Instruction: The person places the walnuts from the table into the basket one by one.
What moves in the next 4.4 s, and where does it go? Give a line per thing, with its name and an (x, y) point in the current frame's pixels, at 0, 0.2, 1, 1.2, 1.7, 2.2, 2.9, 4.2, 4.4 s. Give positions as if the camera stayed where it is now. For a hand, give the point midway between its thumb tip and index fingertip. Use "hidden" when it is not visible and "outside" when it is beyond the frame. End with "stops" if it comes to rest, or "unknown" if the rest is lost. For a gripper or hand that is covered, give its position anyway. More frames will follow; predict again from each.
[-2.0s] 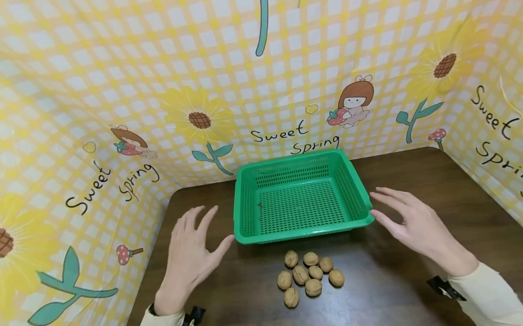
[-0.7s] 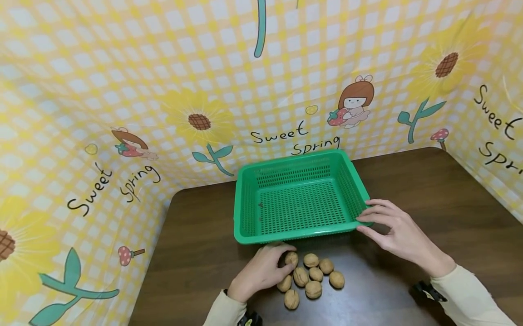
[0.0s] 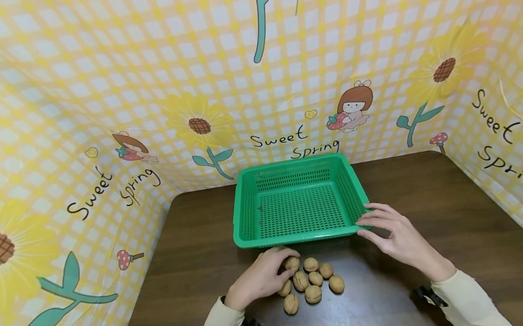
brown walnut: (293, 264) (296, 268) (292, 218) (289, 203) (282, 182) (281, 196) (284, 202) stops
left hand: (290, 262) (293, 266) (288, 217) (285, 203) (278, 181) (277, 193) (279, 197) (287, 252) (284, 266)

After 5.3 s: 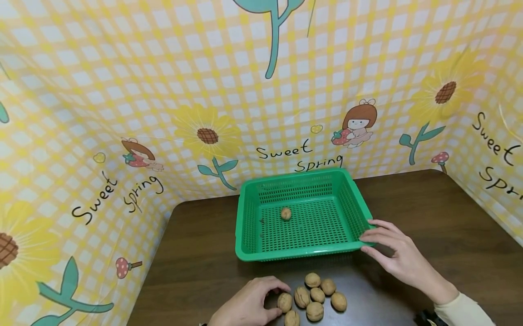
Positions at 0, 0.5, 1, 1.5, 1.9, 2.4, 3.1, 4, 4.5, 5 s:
brown walnut: (284, 302) (285, 302) (286, 302) (286, 301) (288, 295) (290, 282) (279, 236) (271, 186) (274, 191) (273, 202)
left hand: (279, 298) (280, 300) (280, 299) (282, 299) (283, 292) (285, 280) (273, 236) (265, 185) (268, 189) (268, 200)

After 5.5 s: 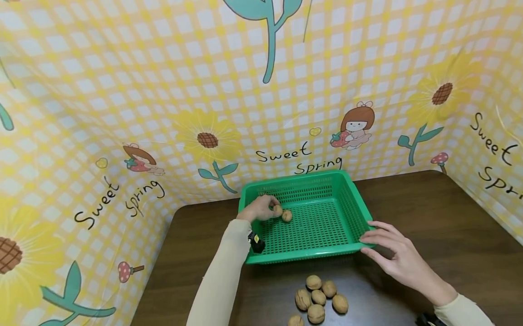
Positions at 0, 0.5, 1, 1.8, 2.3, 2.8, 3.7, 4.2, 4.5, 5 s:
brown walnut: (296, 321) (296, 321) (296, 321) (296, 321) (296, 321) (295, 321) (293, 321) (294, 316) (295, 306) (291, 240)
left hand: (272, 208) (271, 211) (272, 212) (282, 209) (298, 277) (298, 313) (292, 321) (292, 314) (293, 304) (287, 241)

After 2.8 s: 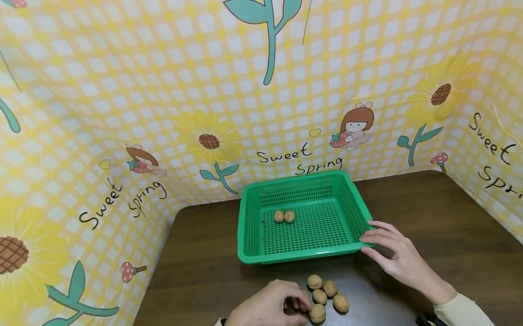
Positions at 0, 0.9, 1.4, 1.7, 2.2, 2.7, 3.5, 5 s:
brown walnut: (296, 321) (294, 319) (295, 315) (296, 304) (291, 239) (291, 194) (284, 202) (288, 209)
left hand: (299, 312) (293, 320) (293, 313) (294, 303) (287, 240) (286, 194) (279, 199) (277, 192)

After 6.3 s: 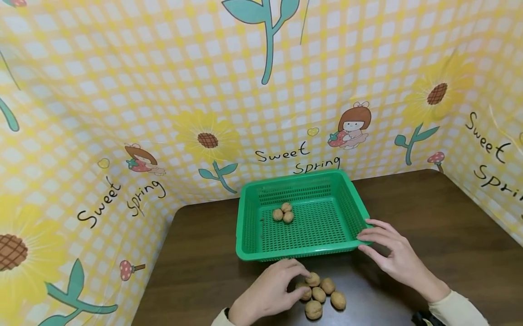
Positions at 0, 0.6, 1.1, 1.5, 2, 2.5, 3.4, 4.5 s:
brown walnut: (304, 292) (302, 293) (303, 293) (303, 289) (305, 242) (296, 200) (294, 203) (296, 214)
left hand: (302, 281) (297, 292) (297, 291) (297, 286) (298, 242) (290, 201) (289, 203) (291, 213)

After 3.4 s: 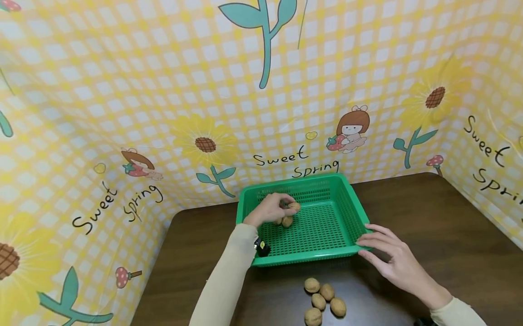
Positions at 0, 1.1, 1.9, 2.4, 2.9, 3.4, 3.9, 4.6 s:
brown walnut: (293, 207) (295, 218) stops
brown walnut: (313, 317) (313, 317) (313, 317) (313, 317) (312, 319) (311, 313) (315, 288) (295, 201)
left hand: (288, 206) (290, 217) (309, 254) (313, 314) (308, 320) (309, 313) (312, 288) (292, 204)

